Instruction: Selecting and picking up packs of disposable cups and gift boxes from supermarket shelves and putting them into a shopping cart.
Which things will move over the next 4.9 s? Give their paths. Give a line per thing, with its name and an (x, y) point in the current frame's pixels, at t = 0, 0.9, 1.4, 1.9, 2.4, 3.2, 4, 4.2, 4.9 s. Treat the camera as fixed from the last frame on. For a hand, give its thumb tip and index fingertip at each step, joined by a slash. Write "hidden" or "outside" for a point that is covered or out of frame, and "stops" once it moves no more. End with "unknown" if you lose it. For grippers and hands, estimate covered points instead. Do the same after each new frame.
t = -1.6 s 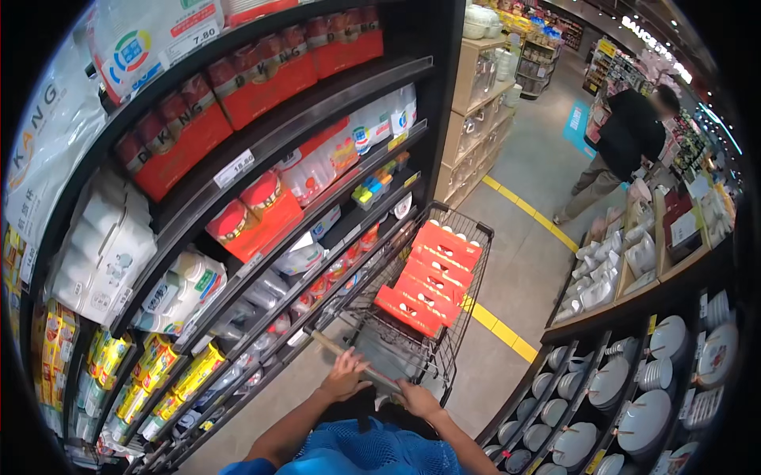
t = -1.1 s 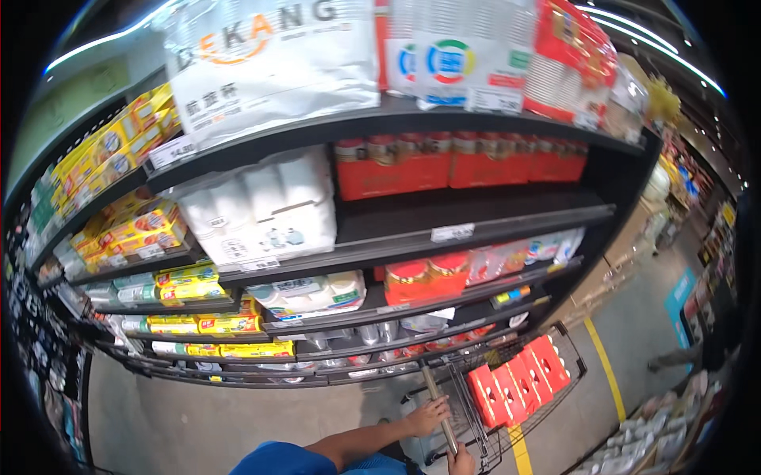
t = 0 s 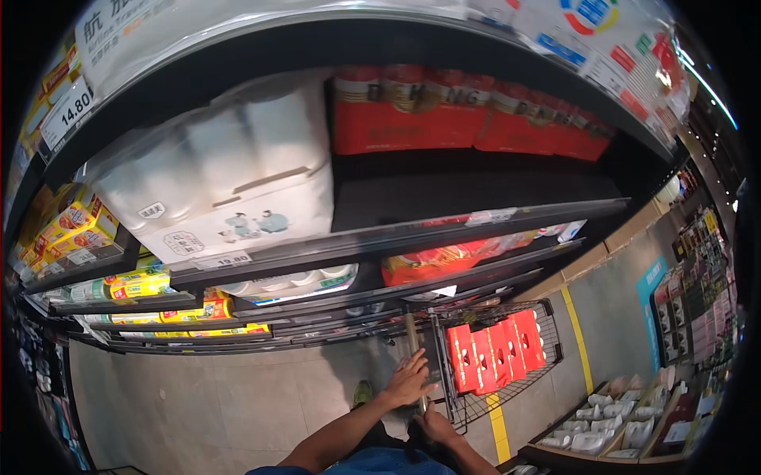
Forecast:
wire shopping cart: (485, 360) (465, 362) (449, 366) (450, 358) stops
white pack of paper cups: (220, 178) (220, 178) (220, 178) (220, 178) (221, 163) (180, 210) (391, 406) (392, 429) (403, 447)
white pack of paper cups: hidden hidden hidden hidden hidden (203, 182) (203, 182) (229, 165) (282, 155)
left hand: (434, 388)/(426, 370) (372, 393)/(369, 368) (364, 399)/(356, 373) (254, 337)/(228, 314) (170, 221)/(143, 204) (159, 255)/(132, 230) (158, 191)/(126, 187) (168, 145)/(151, 158) (172, 143)/(155, 136)
right hand: (414, 416)/(428, 407) (424, 409)/(422, 400) (393, 340)/(394, 306) (348, 218)/(376, 144) (302, 179)/(344, 105) (288, 240)/(293, 155) (445, 416)/(463, 392) (440, 439)/(450, 417) (437, 455)/(441, 430)

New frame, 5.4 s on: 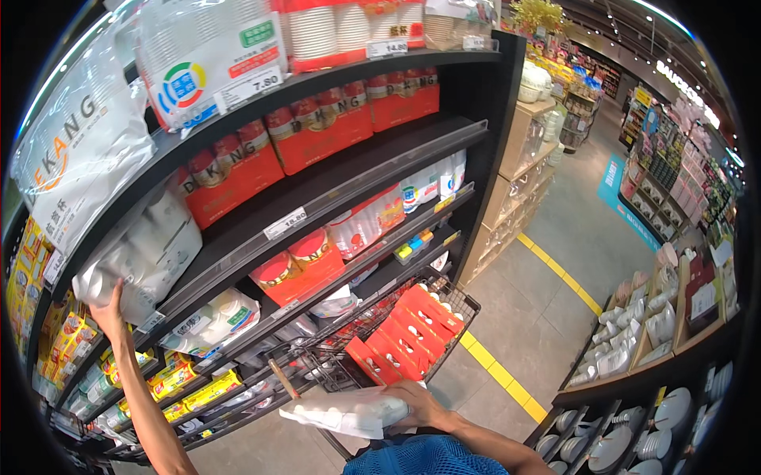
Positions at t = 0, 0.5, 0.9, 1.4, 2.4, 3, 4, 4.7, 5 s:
white pack of paper cups: (347, 413) (403, 359) (446, 313) (458, 285) (448, 291) stops
white pack of paper cups: (140, 255) (161, 286) (264, 378) (399, 401) (410, 407) (393, 394) (407, 340) (426, 312) (421, 316)
left hand: (116, 282)/(100, 276) (108, 336)/(88, 324) (171, 430)/(156, 420) (371, 440)/(356, 428) (396, 439)/(384, 427) (395, 408)/(394, 386) (378, 355)/(362, 334) (417, 423)/(396, 412) (416, 423)/(394, 414)
right hand: (394, 424)/(384, 392) (433, 386)/(445, 360) (457, 340)/(477, 325) (462, 301)/(482, 299) (466, 324)/(479, 319) (442, 411)/(429, 384) (425, 348)/(429, 343) (435, 299)/(441, 300) (432, 306)/(435, 305)

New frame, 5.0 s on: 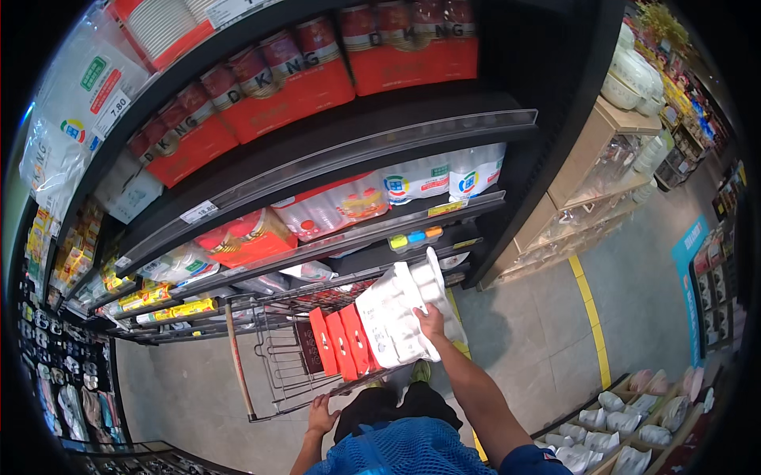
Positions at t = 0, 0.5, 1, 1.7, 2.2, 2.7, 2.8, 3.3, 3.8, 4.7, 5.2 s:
white pack of paper cups: (395, 316) (412, 317) stops
clear pack of plastic cups with round logo: (476, 171) (476, 171) (476, 171) (476, 171) (476, 171) (478, 169) (474, 168) (475, 173) (475, 172) (458, 188) (461, 184)
left hand: (341, 412)/(328, 394) (344, 406)/(338, 394) (345, 383)/(342, 388) (355, 405)/(349, 401) (361, 403)/(353, 402) (366, 397)/(362, 388) (364, 399)/(361, 390) (368, 397)/(364, 386) (365, 395)/(352, 379) (382, 360)/(375, 343) (417, 312)/(412, 284)
right hand: (413, 309)/(420, 309) (425, 327)/(435, 317) (470, 356)/(478, 344) (453, 333)/(456, 319) (459, 253)/(465, 240) (450, 182)/(471, 174) (449, 184)/(465, 180) (455, 184)/(468, 184) (468, 180)/(474, 178) (466, 191)/(477, 195) (466, 194)/(476, 198)

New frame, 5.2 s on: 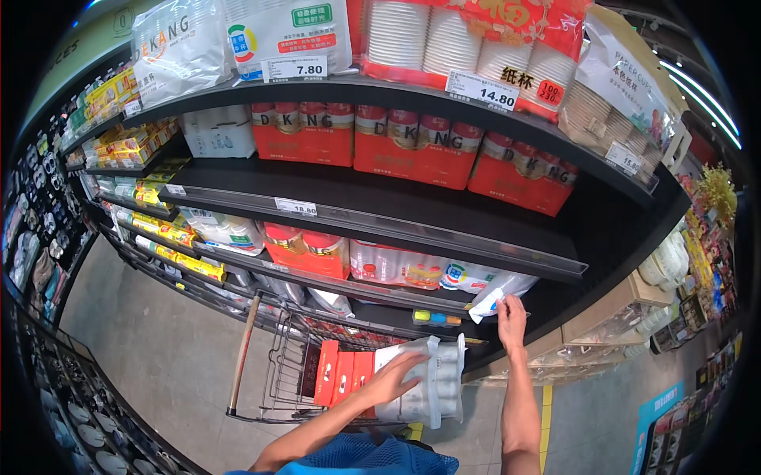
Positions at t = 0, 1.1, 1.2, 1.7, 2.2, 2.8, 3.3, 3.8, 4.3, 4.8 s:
clear pack of plastic cups with round logo: (502, 293) (500, 290) (502, 292) (493, 288) (503, 293) (532, 308) (464, 379) (387, 396) (402, 397) (381, 385)
left hand: (420, 379)/(427, 355) (493, 306)/(479, 285) (493, 307)/(479, 285) (480, 301)/(470, 281) (495, 299)/(484, 286) (521, 313)/(518, 310) (435, 397)/(436, 393) (360, 405)/(359, 401) (362, 398)/(359, 393) (360, 399)/(357, 385)
right hand: (499, 302)/(505, 308) (454, 380)/(461, 366) (456, 381)/(463, 369) (456, 382)/(461, 372) (443, 396)/(445, 388) (442, 397)/(443, 390) (503, 395)/(482, 384) (419, 391)/(411, 388) (426, 398)/(430, 394) (391, 400)/(400, 396)

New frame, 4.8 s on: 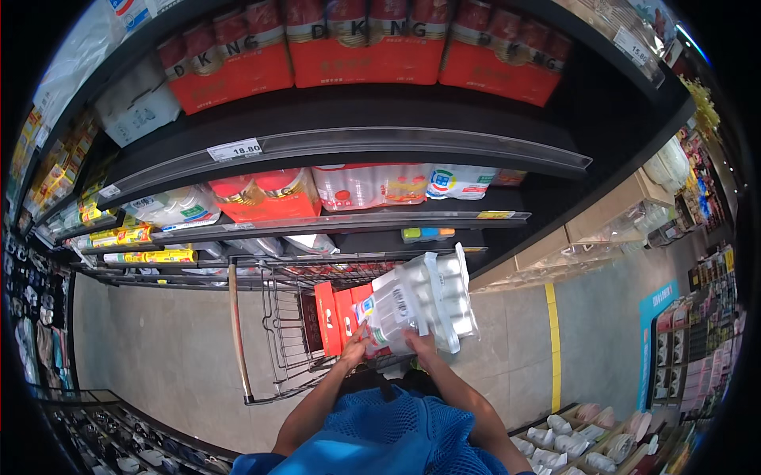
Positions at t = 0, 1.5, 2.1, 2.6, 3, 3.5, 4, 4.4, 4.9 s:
clear pack of plastic cups with round logo: (390, 317) (382, 307) (377, 306) (379, 307) (379, 307) (379, 306) (375, 305) (362, 304) hidden
clear pack of plastic cups with round logo: (459, 183) (459, 183) (459, 183) (471, 189) (496, 190) (503, 210) (482, 295) (442, 294) (379, 303)
left hand: (372, 337)/(366, 322) (368, 340)/(361, 327) (361, 354)/(357, 344) (368, 351)/(364, 341) (368, 343)/(365, 335) (379, 339)/(373, 328) (379, 339)/(374, 327) (371, 337)/(368, 326) (342, 324)/(346, 319)
right hand: (404, 331)/(412, 323) (467, 222)/(478, 212) (475, 166)/(485, 151) (483, 182)/(492, 162) (487, 206)/(490, 191) (509, 230)/(524, 212) (478, 314)/(505, 295) (455, 311)/(471, 300) (392, 328)/(398, 314)

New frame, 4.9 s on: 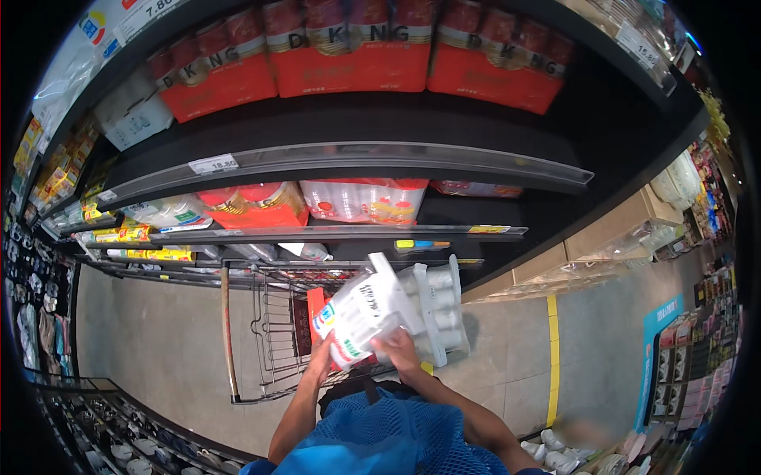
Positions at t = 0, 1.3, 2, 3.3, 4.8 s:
clear pack of plastic cups with round logo: (366, 312) (356, 314) (351, 321) (347, 318) (339, 327)
red-topped pack of plastic cups: (363, 201) (363, 201) (363, 201) (364, 200) (370, 316)
left hand: (329, 331)/(335, 326) (348, 344)/(338, 332) (345, 348)/(338, 335) (340, 346)/(336, 331) (331, 350)/(329, 340)
right hand: (377, 339)/(384, 324) (387, 327)/(395, 312) (390, 339)/(394, 333) (402, 189)/(425, 171) (416, 348)/(446, 327)

